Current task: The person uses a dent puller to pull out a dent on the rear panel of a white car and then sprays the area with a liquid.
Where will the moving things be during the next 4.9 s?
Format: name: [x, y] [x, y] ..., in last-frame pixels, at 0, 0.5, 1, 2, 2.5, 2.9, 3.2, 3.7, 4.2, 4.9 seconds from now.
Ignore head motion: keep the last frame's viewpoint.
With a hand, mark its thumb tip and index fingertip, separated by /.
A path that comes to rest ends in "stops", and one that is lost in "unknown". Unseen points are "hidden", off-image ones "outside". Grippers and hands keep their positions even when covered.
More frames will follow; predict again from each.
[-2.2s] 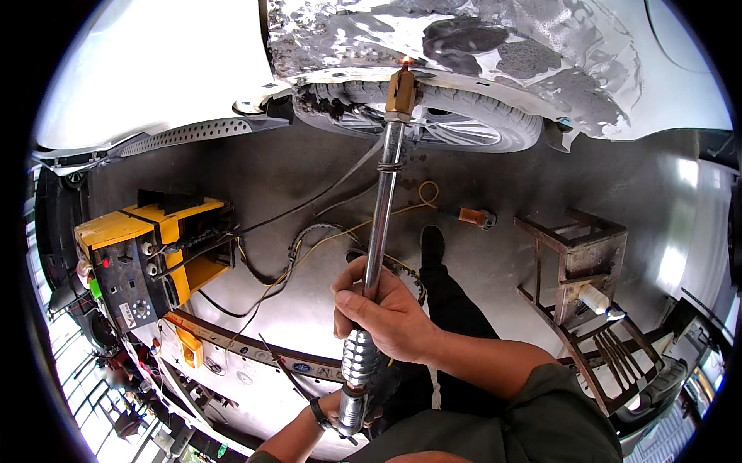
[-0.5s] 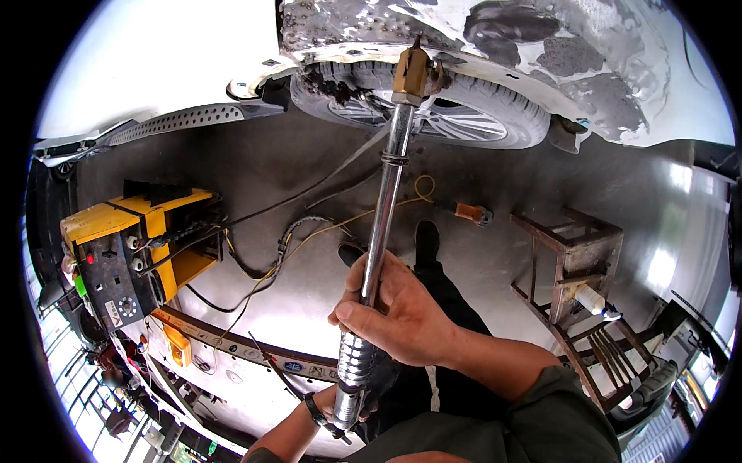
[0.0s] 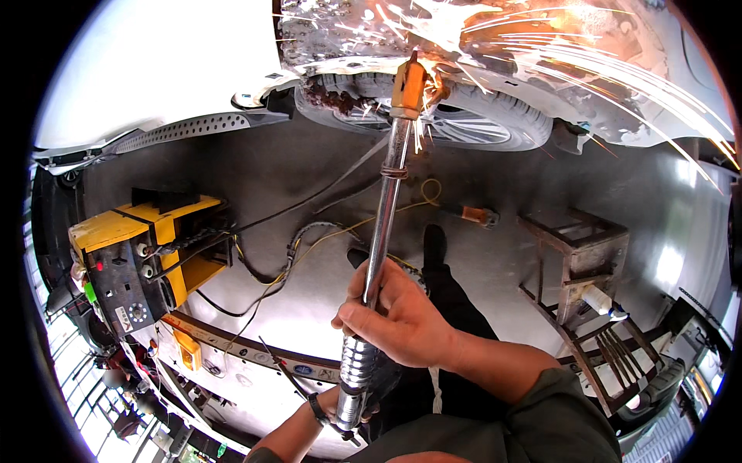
chrome slide-hammer dent puller with brass tip: [380, 241] [381, 231] [363, 241] [369, 255] [370, 259] [375, 257] [375, 251] [368, 236] [350, 249] [381, 238]
left hand: [363, 394]/[378, 393] [344, 394]/[368, 388] [340, 384]/[359, 386] [354, 397]/[367, 403] [358, 397]/[384, 406] [364, 398]/[379, 406] [344, 381]/[358, 383] [349, 379]/[363, 383] [347, 385]/[361, 384] [347, 370]/[368, 380]
right hand: [345, 312]/[354, 298] [341, 255]/[328, 253] [322, 322]/[320, 313] [327, 312]/[319, 304] [348, 203]/[324, 208] [347, 331]/[329, 325] [342, 310]/[331, 300] [329, 308]/[323, 285] [319, 326]/[328, 311] [337, 314]/[350, 305]

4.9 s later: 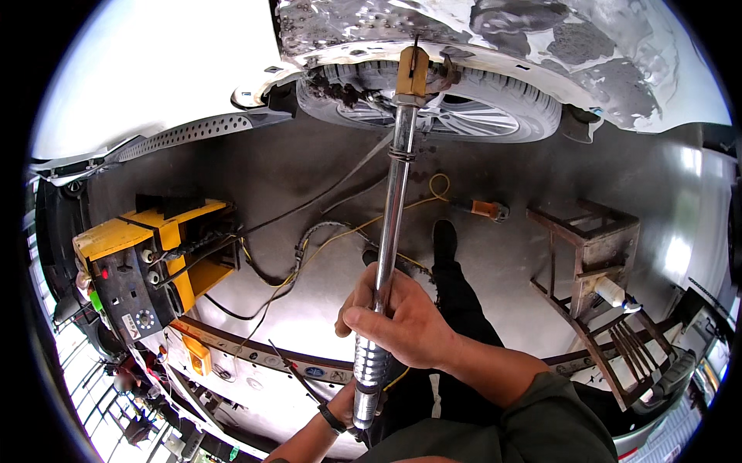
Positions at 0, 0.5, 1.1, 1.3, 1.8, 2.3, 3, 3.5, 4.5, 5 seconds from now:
chrome slide-hammer dent puller with brass tip: [391, 235] [382, 242] [378, 250] [376, 254] [374, 233] [397, 229] [392, 210] [387, 210] [388, 265] [375, 228]
left hand: [360, 372]/[381, 382] [367, 398]/[377, 407] [357, 391]/[372, 402] [356, 393]/[371, 405] [320, 373]/[325, 360] [359, 376]/[373, 368] [364, 356]/[373, 342] [364, 355]/[374, 344] [334, 370]/[350, 363] [347, 371]/[359, 359]
right hand: [347, 317]/[361, 307] [347, 336]/[354, 318] [335, 301]/[325, 274] [351, 233]/[335, 211] [332, 306]/[332, 266] [353, 319]/[357, 286] [347, 314]/[350, 286] [344, 315]/[350, 291] [326, 340]/[326, 335] [319, 327]/[317, 321]

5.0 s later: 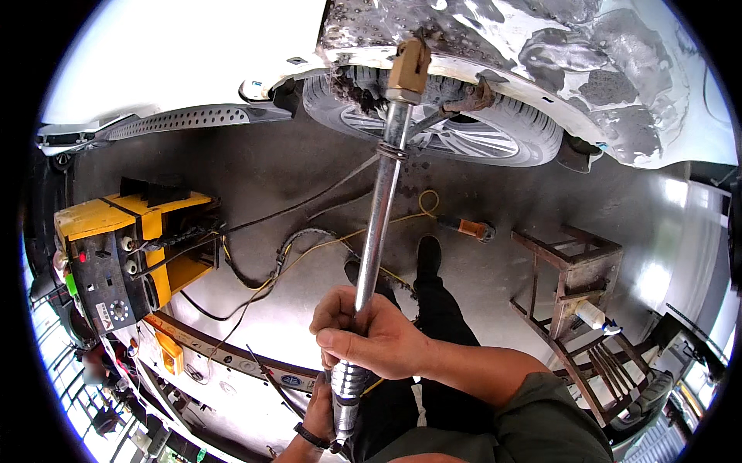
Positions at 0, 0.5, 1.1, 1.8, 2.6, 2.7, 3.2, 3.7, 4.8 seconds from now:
chrome slide-hammer dent puller with brass tip: [374, 241] [369, 243] [389, 272] [367, 236] [368, 280] [361, 258] [378, 245] [375, 236] [370, 234]
left hand: [332, 383]/[344, 372] [330, 386]/[341, 377] [326, 389]/[346, 383] [336, 387]/[348, 380] [332, 396]/[347, 391] [331, 390]/[347, 386] [341, 383]/[354, 384] stops
right hand: [324, 341]/[319, 334] [322, 341]/[314, 333] [338, 352]/[339, 344] [325, 346]/[324, 339] [324, 362]/[326, 355] [316, 356]/[319, 348] [330, 327]/[333, 321] [332, 322]/[333, 316] [334, 323]/[337, 316]

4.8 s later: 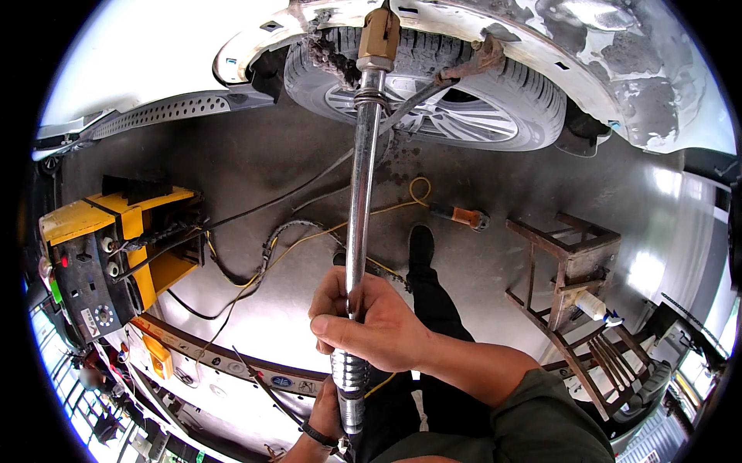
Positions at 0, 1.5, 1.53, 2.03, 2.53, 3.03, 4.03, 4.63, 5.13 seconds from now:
chrome slide-hammer dent puller with brass tip: [358, 222] [371, 231] [372, 229] [374, 243] [388, 228] [393, 230] [400, 230] [398, 238] [398, 253]
left hand: [335, 377]/[349, 381] [332, 377]/[355, 386] [333, 377]/[355, 386] [331, 377]/[351, 377] [337, 372]/[353, 370] [342, 377]/[363, 380] [355, 392]/[359, 383] [363, 423]/[352, 407] [333, 429]/[361, 415]
right hand: [317, 328]/[321, 320] [314, 209]/[300, 201] [317, 182]/[297, 180] [316, 330]/[317, 327] [334, 326]/[337, 320] [344, 328]/[348, 322] [346, 355]/[350, 344] [361, 382]/[356, 374] [398, 367]/[380, 357]

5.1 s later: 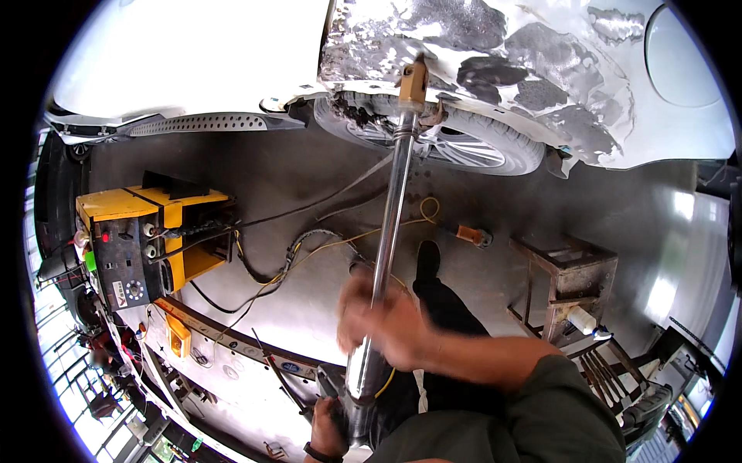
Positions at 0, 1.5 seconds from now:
chrome slide-hammer dent puller with brass tip: [386, 249] [373, 241]
left hand: [327, 396]/[352, 388] [345, 377]/[362, 377]
right hand: [358, 292]/[352, 292] [344, 317]/[351, 281]

